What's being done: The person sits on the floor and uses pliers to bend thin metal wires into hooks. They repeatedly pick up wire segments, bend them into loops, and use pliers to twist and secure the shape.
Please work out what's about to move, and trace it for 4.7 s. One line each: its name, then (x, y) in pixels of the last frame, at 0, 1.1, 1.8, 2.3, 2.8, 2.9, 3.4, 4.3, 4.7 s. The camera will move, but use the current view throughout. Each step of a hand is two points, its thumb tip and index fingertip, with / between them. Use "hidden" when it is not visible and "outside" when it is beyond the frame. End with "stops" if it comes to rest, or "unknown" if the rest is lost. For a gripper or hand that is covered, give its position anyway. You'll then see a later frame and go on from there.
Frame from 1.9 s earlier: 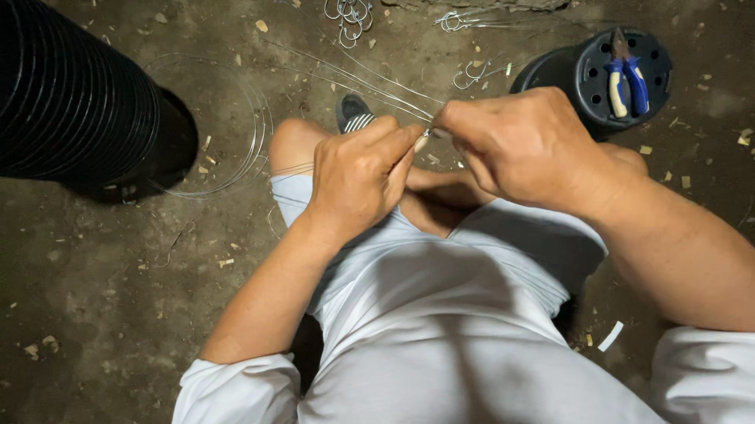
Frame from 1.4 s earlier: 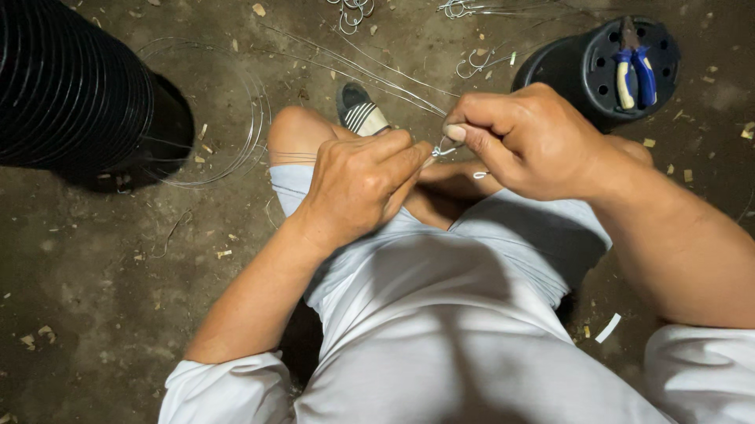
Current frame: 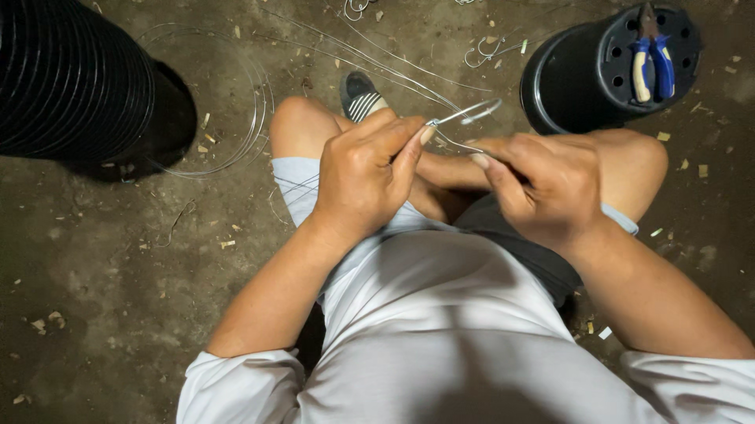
metal hook with attached wire strands: (432, 124) (429, 140) (436, 138) (447, 165) (425, 131) (427, 129) (430, 133) (434, 157) (434, 162)
left hand: (424, 138)/(427, 125) (420, 149)/(423, 135) (419, 156)/(428, 132) (432, 177)/(439, 161) (414, 147)/(421, 126) (411, 148)/(421, 125) (411, 159)/(422, 128) (431, 163)/(422, 154) (433, 154)/(427, 175)
right hand: (479, 157)/(471, 144) (453, 135)/(445, 130) (479, 145)/(490, 132) (443, 131)/(437, 126) (450, 172)/(445, 171) (456, 176)/(451, 175) (499, 143)/(479, 146) (463, 154)/(454, 165) (466, 160)/(459, 156)

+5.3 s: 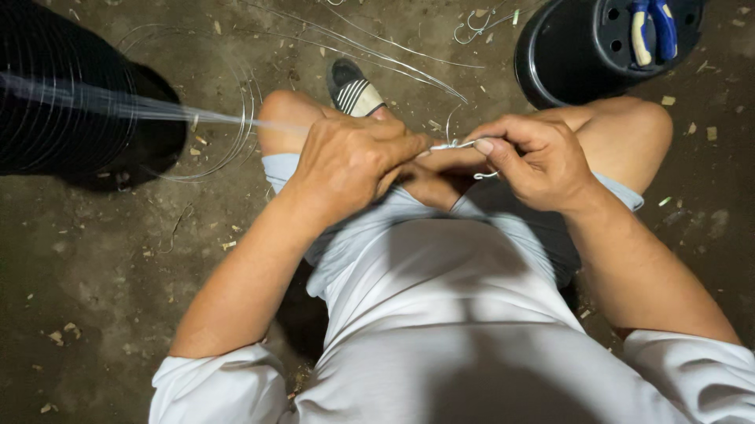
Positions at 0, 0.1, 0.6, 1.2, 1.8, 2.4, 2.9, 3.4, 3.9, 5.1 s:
blue and cream handled pliers: (650, 21) (650, 21) (650, 21) (644, 1) (587, 18) (400, 140) (399, 138) (415, 144) (388, 158) (405, 156)
metal hook with attached wire strands: (439, 146) (440, 132) (435, 115) (375, 116) (332, 118) (327, 120) (332, 122) (338, 133) (319, 137) (337, 135)
left hand: (413, 163)/(426, 136) (416, 145)/(421, 118) (440, 122)/(451, 116) (391, 127)/(390, 105) (342, 129)/(327, 97) (336, 131)/(312, 96) (339, 134)/(317, 98) (342, 142)/(354, 126) (323, 143)/(323, 137) (331, 145)/(356, 154)
right hand: (484, 142)/(476, 141) (490, 132)/(482, 132) (451, 128)/(448, 116) (613, 30)/outside (584, 45)/(604, 33) (432, 158)/(444, 160) (431, 156)/(448, 154) (457, 158)/(466, 154) (439, 167)/(439, 159) (454, 164)/(458, 155)

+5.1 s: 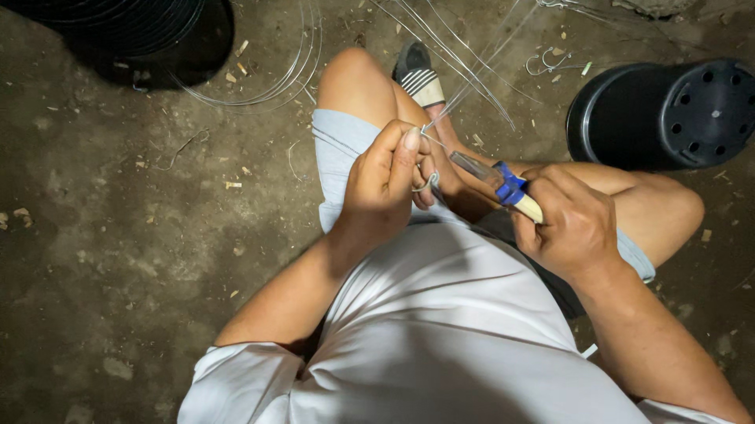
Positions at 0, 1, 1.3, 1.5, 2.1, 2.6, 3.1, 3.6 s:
blue and cream handled pliers: (505, 185) (503, 172) (504, 178) (512, 181) (506, 174) (491, 174) (503, 178) (486, 169)
metal hook with attached wire strands: (421, 131) (427, 125) (427, 129) (431, 145) (435, 137) (419, 129) (442, 142) (424, 126)
left hand: (415, 140)/(430, 157) (428, 154)/(412, 111) (424, 142)/(426, 137) (428, 158)/(433, 170) (439, 161)/(428, 141) (419, 141)/(424, 146) (425, 141)/(441, 161) (426, 154)/(421, 118)
right hand: (517, 201)/(526, 195) (515, 193)/(527, 186) (517, 196)/(532, 190) (525, 195)/(538, 192) (515, 188)/(522, 185) (509, 192)/(515, 183) (515, 186)/(518, 185) (501, 188)/(515, 184)

